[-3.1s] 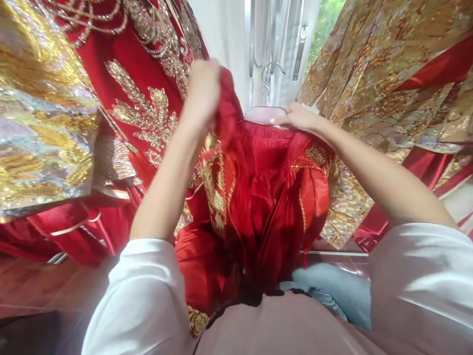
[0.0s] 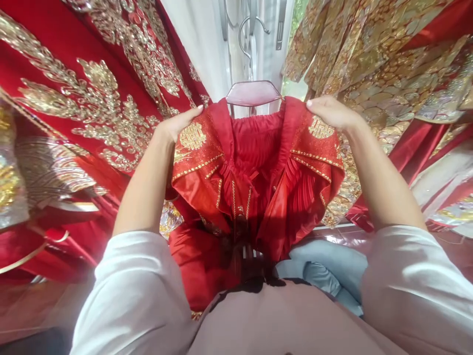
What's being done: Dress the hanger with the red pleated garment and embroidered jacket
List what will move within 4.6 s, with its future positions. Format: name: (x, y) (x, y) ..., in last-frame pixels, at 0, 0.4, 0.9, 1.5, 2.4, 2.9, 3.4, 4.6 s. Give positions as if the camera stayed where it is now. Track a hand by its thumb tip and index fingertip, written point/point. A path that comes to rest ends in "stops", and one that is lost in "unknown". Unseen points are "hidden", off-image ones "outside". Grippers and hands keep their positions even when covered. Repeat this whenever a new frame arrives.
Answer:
red pleated garment: (257, 177) (260, 180) (257, 172) (259, 168) (259, 165) stops
left hand: (205, 102)/(206, 125) (204, 117)/(190, 135) (204, 128)/(200, 127) (253, 214)/(254, 206) (263, 228)/(262, 235) (258, 225)/(255, 233) (255, 204)/(256, 209) (247, 189)/(267, 192)
right hand: (301, 102)/(311, 118) (306, 115)/(306, 112) (301, 151)/(301, 143) (257, 205)/(258, 210) (262, 226)/(261, 229) (261, 202)/(262, 206) (255, 201)/(257, 206) (252, 224)/(255, 236)

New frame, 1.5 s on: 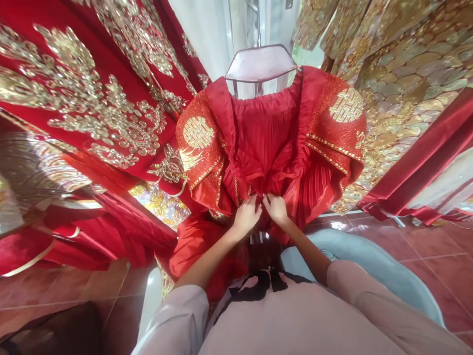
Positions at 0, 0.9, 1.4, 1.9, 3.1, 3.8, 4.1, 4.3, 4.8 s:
red pleated garment: (266, 158) (265, 154) (264, 149) (262, 151) (264, 151) (263, 152) (266, 152) (265, 152) (266, 170)
left hand: (260, 206)/(261, 198) (271, 220)/(270, 227) (266, 216)/(263, 224) (262, 196)/(263, 201) (254, 182)/(276, 184) (263, 189)/(262, 203) (265, 189)/(265, 203) (269, 191)/(266, 203) (239, 128)/(225, 154)
right hand: (264, 197)/(265, 202) (271, 219)/(270, 222) (270, 195)/(271, 199) (263, 194)/(265, 199) (260, 219)/(265, 231) (272, 192)/(269, 190) (268, 186)/(277, 179) (269, 191)/(274, 181) (359, 88)/(338, 115)

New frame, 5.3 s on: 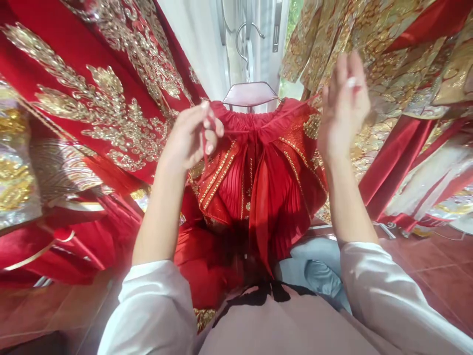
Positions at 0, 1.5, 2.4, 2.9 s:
left hand: (217, 104)/(208, 127) (259, 111)/(250, 124) (231, 126)/(227, 127) (235, 121)/(230, 123)
right hand: (346, 80)/(341, 47) (256, 112)/(253, 111) (276, 108)/(279, 112) (273, 102)/(284, 112)

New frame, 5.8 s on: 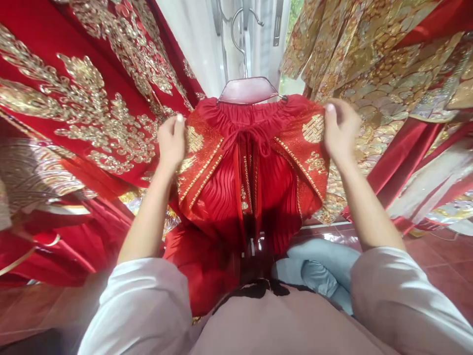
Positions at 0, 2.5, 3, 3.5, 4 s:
red pleated garment: (253, 173) (239, 189) stops
red jacket with gold embroidery: (201, 266) (145, 266) (150, 236) (185, 168) (205, 182)
left hand: (182, 121)/(190, 123) (175, 259)/(179, 250) (183, 242)/(188, 225) (163, 191)/(152, 161) (209, 123)/(196, 107)
right hand: (326, 111)/(319, 114) (184, 179)/(188, 178) (188, 162)/(185, 164) (186, 87)/(182, 83) (211, 90)/(207, 87)

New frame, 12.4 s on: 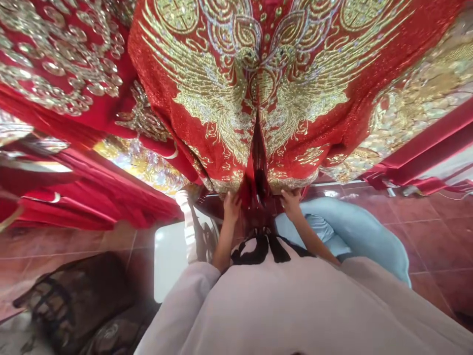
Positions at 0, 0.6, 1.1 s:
red jacket with gold embroidery: (260, 94) (260, 109) (261, 111)
left hand: (231, 191)/(233, 194) (249, 200)/(245, 196) (261, 197)/(254, 188)

